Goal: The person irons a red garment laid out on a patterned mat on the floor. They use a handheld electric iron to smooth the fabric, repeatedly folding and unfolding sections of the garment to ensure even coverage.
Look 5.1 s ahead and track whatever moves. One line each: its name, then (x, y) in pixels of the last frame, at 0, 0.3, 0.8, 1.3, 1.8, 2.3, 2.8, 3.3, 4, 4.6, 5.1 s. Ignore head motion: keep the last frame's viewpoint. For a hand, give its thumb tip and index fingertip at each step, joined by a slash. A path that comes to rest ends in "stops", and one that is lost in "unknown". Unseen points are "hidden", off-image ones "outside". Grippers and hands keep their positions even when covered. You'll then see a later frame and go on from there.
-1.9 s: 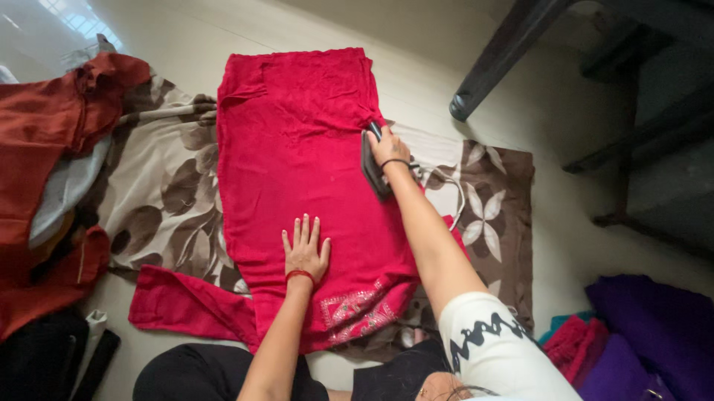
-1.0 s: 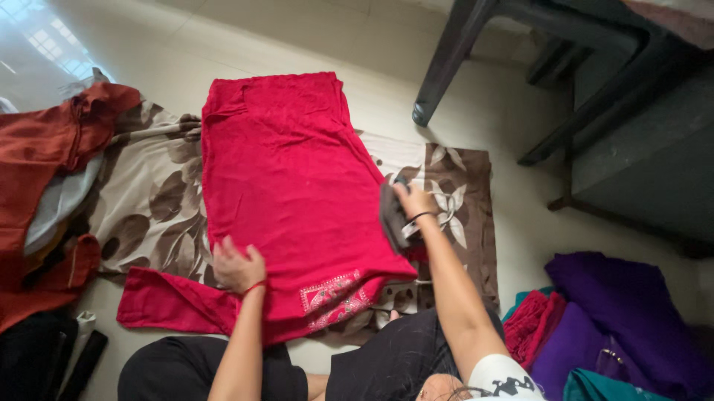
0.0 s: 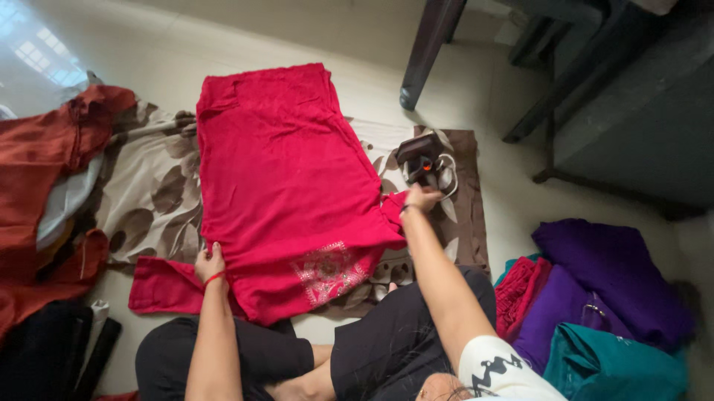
red garment: (288, 198) (286, 198) (261, 218) (254, 213) (247, 213) stops
left hand: (217, 235)/(210, 243) (203, 231)/(198, 237) (175, 261)/(158, 247) (334, 216)/(326, 219) (322, 220)/(322, 220) (321, 222)/(318, 218) (316, 233)/(317, 217) (310, 235)/(306, 215) (313, 244)/(321, 222) (314, 234)/(313, 221) (288, 221)/(281, 211)
right hand: (399, 176)/(422, 172) (365, 220)/(375, 195) (338, 254)/(337, 249) (338, 233)/(339, 229) (327, 230)/(332, 233) (327, 231)/(328, 232) (328, 233)/(326, 226) (327, 223)/(332, 221) (329, 217)/(331, 217) (326, 217)/(330, 217) (330, 217)/(335, 220)

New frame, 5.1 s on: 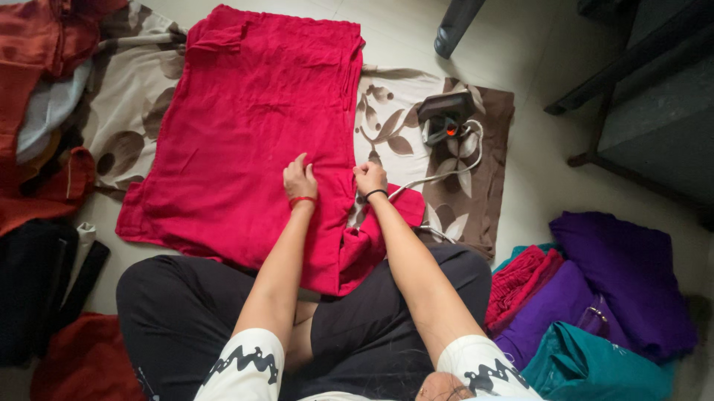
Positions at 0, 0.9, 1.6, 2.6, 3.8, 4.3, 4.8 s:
black electric iron: (445, 116) (445, 116) (445, 116) (389, 111) (357, 180) (370, 153) (363, 156)
left hand: (310, 166)/(304, 154) (342, 194)/(336, 166) (338, 201)/(345, 181) (333, 228)/(340, 208) (299, 167)/(292, 158) (297, 171)/(292, 164) (298, 173)/(292, 166)
right hand: (355, 168)/(360, 172) (350, 175)/(357, 170) (370, 168)/(376, 166) (396, 99)/(400, 100) (356, 153)/(361, 160) (367, 130)/(371, 136) (359, 130)/(364, 137)

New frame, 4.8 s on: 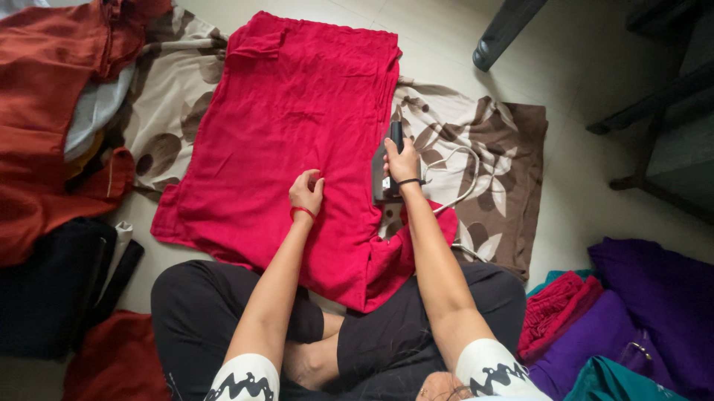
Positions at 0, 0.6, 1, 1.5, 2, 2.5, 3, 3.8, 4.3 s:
left hand: (322, 179)/(317, 172) (322, 179)/(317, 172) (320, 180)/(316, 172) (318, 180)/(315, 171) (320, 186)/(325, 173) (332, 183)/(336, 163) (345, 161)/(344, 152) (377, 138)/(378, 137) (384, 127)/(385, 126)

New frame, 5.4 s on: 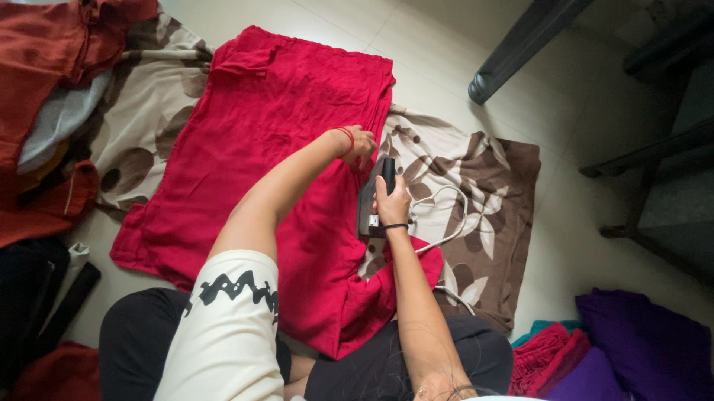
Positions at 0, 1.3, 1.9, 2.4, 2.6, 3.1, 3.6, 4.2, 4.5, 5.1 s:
black electric iron: (378, 199) (377, 197) (372, 201) (371, 173) (369, 155) (381, 195) (395, 192) (385, 193) (384, 172) (392, 175)
left hand: (350, 171)/(357, 171) (378, 131)/(383, 129) (323, 192)/(322, 171) (319, 193)/(308, 168) (300, 201)/(287, 176) (299, 230)/(297, 207) (345, 227)/(345, 205) (342, 230)/(335, 206) (342, 229)/(333, 205) (342, 243)/(355, 230)
right hand: (378, 177)/(383, 182) (375, 176)/(380, 181) (370, 178)/(376, 183) (370, 147)/(377, 153) (367, 130)/(373, 136) (381, 168)/(388, 174) (398, 166)/(404, 175) (388, 168)/(394, 177) (388, 149)/(395, 159) (396, 144)/(402, 153)

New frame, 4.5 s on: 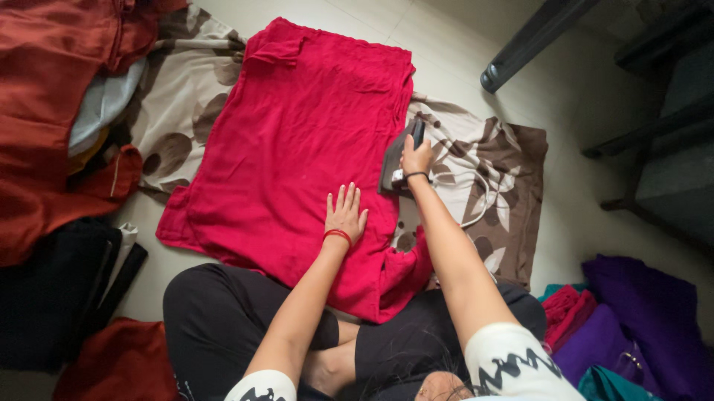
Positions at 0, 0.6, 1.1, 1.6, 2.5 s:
black electric iron: (403, 157) (411, 159) (417, 152) (400, 185) (400, 193)
left hand: (365, 211)/(356, 188) (365, 224)/(378, 211) (368, 239)/(384, 224) (369, 248)/(387, 231) (367, 252)/(381, 241)
right hand: (408, 135)/(413, 144) (416, 130)/(420, 139) (416, 127)/(421, 134) (399, 157)/(408, 164) (398, 168)/(406, 175)

